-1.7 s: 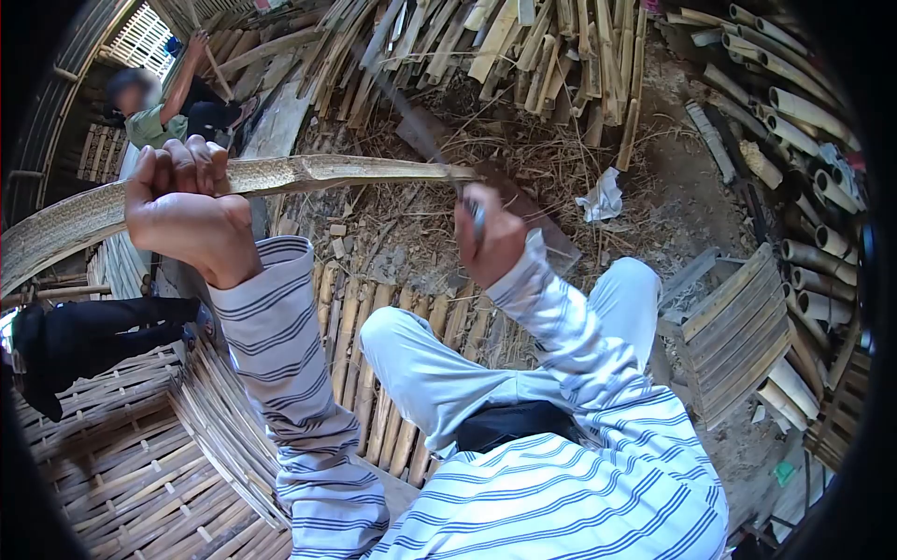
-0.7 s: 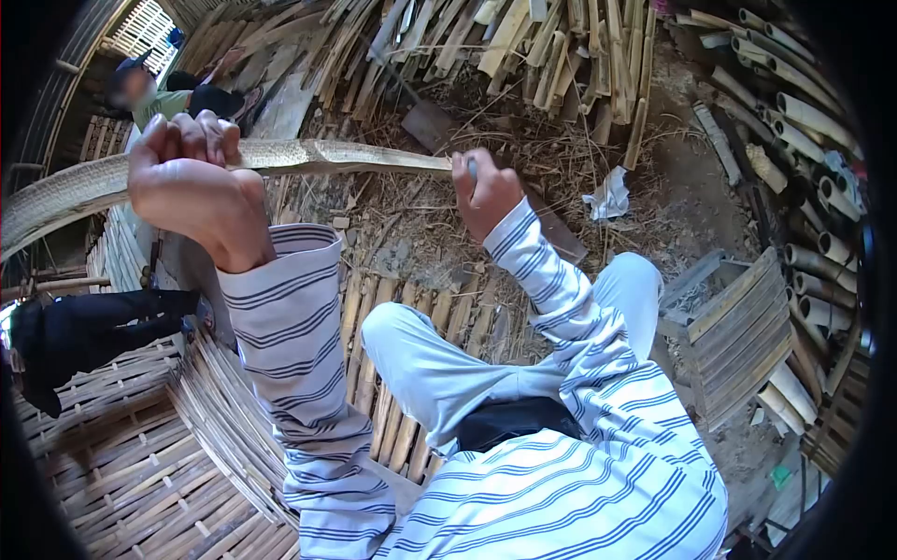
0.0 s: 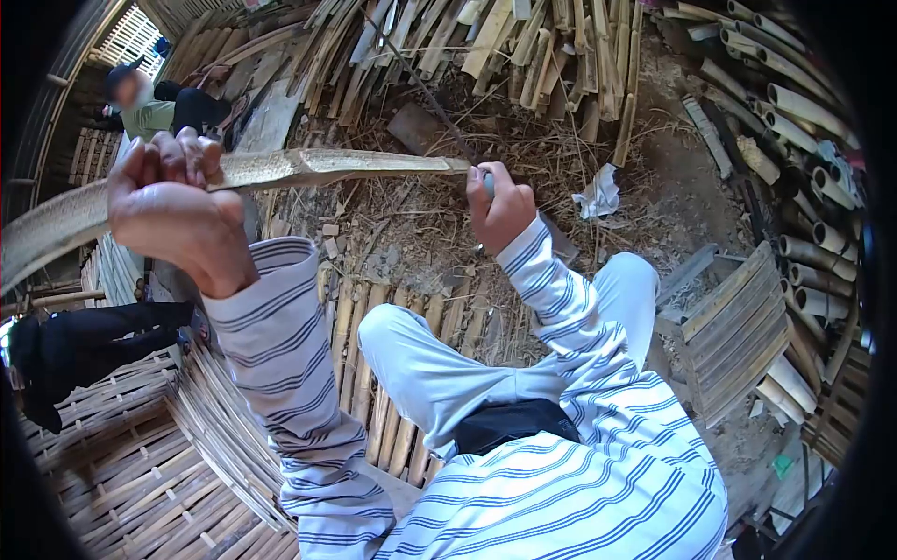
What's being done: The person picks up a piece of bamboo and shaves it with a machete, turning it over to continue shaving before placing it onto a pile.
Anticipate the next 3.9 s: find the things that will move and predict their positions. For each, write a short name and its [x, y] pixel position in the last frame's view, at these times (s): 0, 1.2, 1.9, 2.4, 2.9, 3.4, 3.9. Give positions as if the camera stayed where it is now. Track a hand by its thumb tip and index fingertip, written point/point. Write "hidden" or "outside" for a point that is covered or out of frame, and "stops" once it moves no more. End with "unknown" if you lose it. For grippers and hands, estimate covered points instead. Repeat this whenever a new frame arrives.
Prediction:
long split bamboo strip: [252, 169] [264, 157] [271, 161] [276, 159] [302, 147] [292, 154] [296, 147]
machete with pale grey handle: [451, 129] [459, 175] [450, 138] [506, 140] [509, 189] [469, 159] [543, 178]
left hand: [134, 146]/[152, 180] [141, 123]/[167, 164] [141, 133]/[160, 172] [148, 130]/[166, 168] [155, 112]/[178, 157] [160, 122]/[181, 164] [199, 118]/[212, 151]
right hand: [473, 176]/[481, 180] [469, 191]/[478, 197] [479, 174]/[490, 182] [515, 180]/[522, 191] [516, 207]/[522, 218] [503, 205]/[509, 210] [557, 210]/[558, 228]

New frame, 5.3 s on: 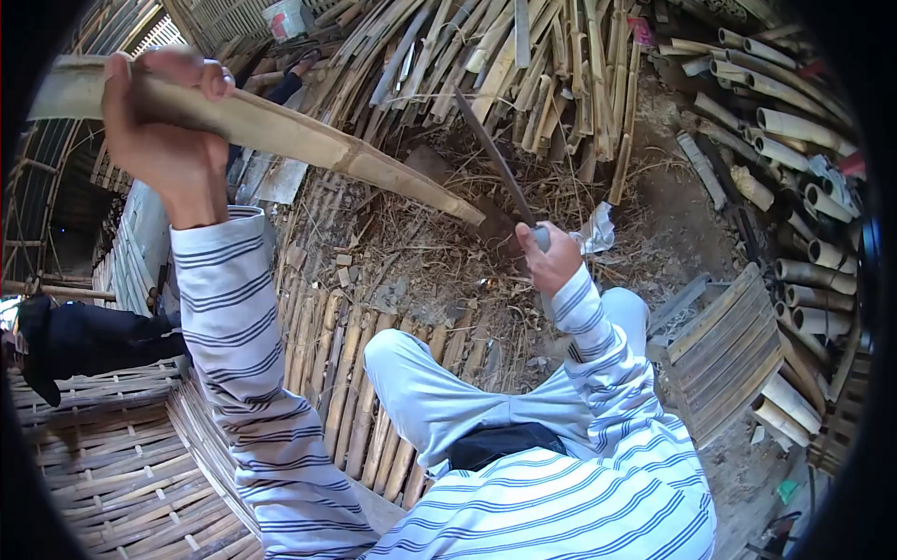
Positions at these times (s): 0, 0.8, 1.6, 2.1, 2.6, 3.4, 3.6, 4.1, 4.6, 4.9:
long split bamboo strip: [266, 127] [292, 141] [294, 157] [295, 170] [319, 180] [296, 205] [291, 204] [383, 90] [424, 158] [359, 173]
machete with pale grey handle: [507, 178] [480, 178] [456, 137] [430, 174] [482, 215] [482, 236] [500, 235] [439, 91] [497, 79] [415, 131]
left hand: [109, 72]/[165, 56] [122, 74]/[167, 87] [136, 91]/[151, 105] [117, 115]/[139, 140] [125, 130]/[150, 161] [96, 177]/[130, 203] [95, 170]/[129, 203] unknown
right hand: [522, 225]/[531, 244] [508, 227]/[509, 241] [469, 201]/[468, 209] [462, 224]/[461, 235] [498, 249]/[502, 263] [488, 262]/[492, 271] [507, 260]/[515, 274] [418, 193]/[447, 172] [426, 119]/[443, 114] [354, 157]/[359, 165]

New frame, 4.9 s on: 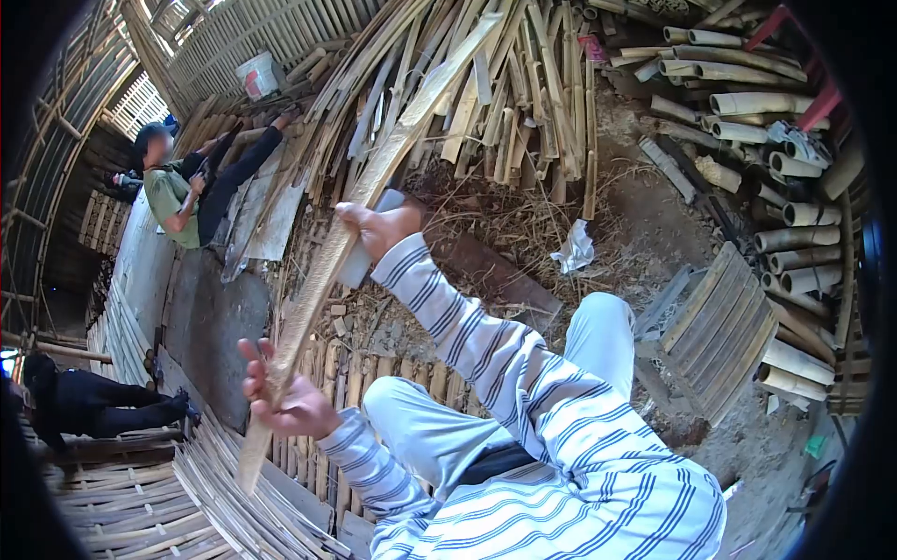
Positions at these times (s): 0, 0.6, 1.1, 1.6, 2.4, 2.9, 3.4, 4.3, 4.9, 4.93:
long split bamboo strip: [350, 217] [224, 293] [264, 243] [288, 205] [300, 196] [305, 199] [307, 206] [305, 232] [312, 253] [312, 253]
machete with pale grey handle: [395, 175] [481, 296] [483, 261] [459, 211] [455, 176] [467, 243] [417, 226] [486, 256] [485, 192] [487, 191]
left hand: [257, 410]/[251, 377] [61, 424]/[77, 437] [142, 220]/[164, 240] [160, 153]/[184, 164] [158, 112]/[168, 137] [156, 123]/[170, 145] [129, 154]/[147, 163] [135, 200]/[141, 227] [116, 253]/[118, 251] [115, 248]/[118, 248]
right hand: [343, 203]/[349, 211] [475, 334]/[486, 334] [493, 304]/[508, 292] [482, 254]/[487, 259] [486, 224]/[483, 242] [478, 271]/[486, 283] [441, 243]/[447, 256] [497, 272]/[505, 282] [502, 239]/[502, 244] [503, 240]/[502, 245]

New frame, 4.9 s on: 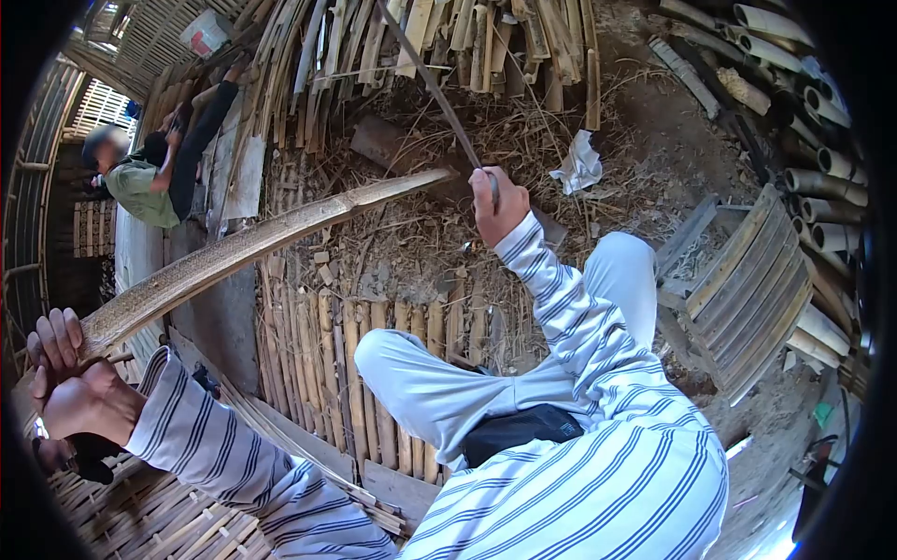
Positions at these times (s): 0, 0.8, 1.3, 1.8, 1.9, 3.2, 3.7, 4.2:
machete with pale grey handle: [448, 112] [460, 187] [464, 186] [459, 189] [457, 184] stops
left hand: [38, 371]/[43, 360] [40, 348]/[44, 320] [46, 356]/[41, 322] [43, 343]/[49, 334] [39, 333]/[48, 335] [45, 344]/[46, 328] [47, 332]/[54, 349] [55, 355]/[53, 336]
right hand: [477, 176]/[479, 180] [472, 211]/[484, 218] [478, 208]/[490, 211] [468, 205]/[481, 208] [472, 205]/[486, 206] stops

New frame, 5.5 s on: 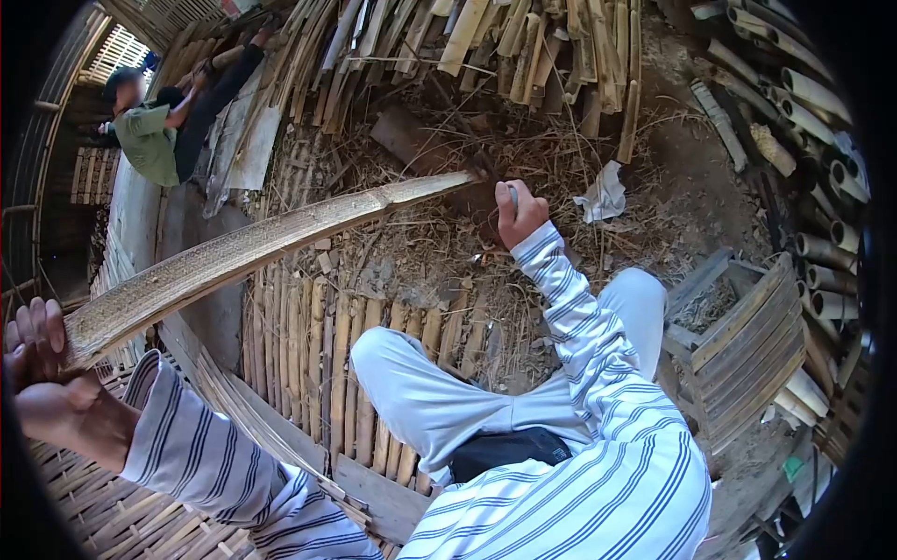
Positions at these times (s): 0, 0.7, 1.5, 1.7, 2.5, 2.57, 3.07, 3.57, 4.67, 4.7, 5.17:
long split bamboo strip: [238, 252] [235, 269] [241, 244] [226, 244] [193, 273] [197, 279] [191, 256] [171, 221] [88, 205] [85, 214] [123, 247]
machete with pale grey handle: [498, 168] [493, 191] [488, 166] [484, 199] [494, 176] [488, 153] [487, 188] [482, 179] [495, 80] [511, 96] [496, 151]
left hand: [28, 348]/[29, 324] [68, 373]/[42, 342] unknown
right hand: [498, 189]/[503, 194] [502, 211]/[511, 214] [502, 195]/[507, 203] [494, 218]/[505, 222] [509, 201]/[520, 213] [511, 199]/[519, 211] [503, 228]/[515, 228] [503, 244]/[514, 239] [449, 161]/[463, 170] [465, 171]/[476, 181] [490, 234]/[512, 228]

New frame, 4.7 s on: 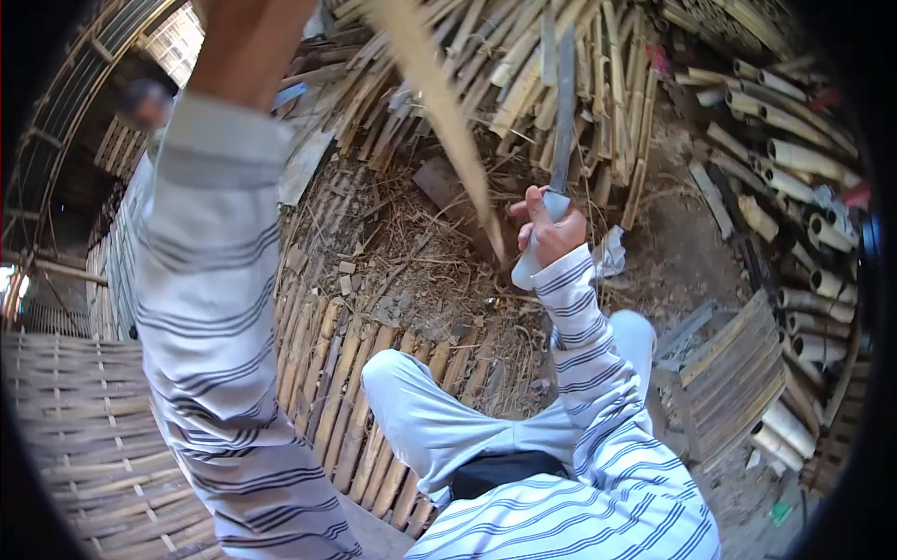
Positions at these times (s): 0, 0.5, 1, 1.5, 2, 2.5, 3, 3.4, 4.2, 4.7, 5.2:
long split bamboo strip: [428, 77] [312, 135] [313, 155] [317, 161] [342, 73] [441, 144] [371, 230] [290, 264] [286, 141] [300, 142] [288, 211]
machete with pale grey handle: [562, 147] [540, 189] [463, 134] [493, 174] [457, 80] [528, 68] [473, 201] [482, 271] [469, 153] [536, 144] [508, 180]
right hand: [528, 190]/[529, 202] [531, 246]/[542, 251] [504, 196]/[488, 214] [521, 220]/[524, 249] [432, 164]/[447, 136] [460, 99]/[493, 98] [404, 200]/[410, 216] [449, 291]/[456, 305] [518, 219]/[507, 230] [572, 197]/[549, 209] [532, 229]/[531, 232]

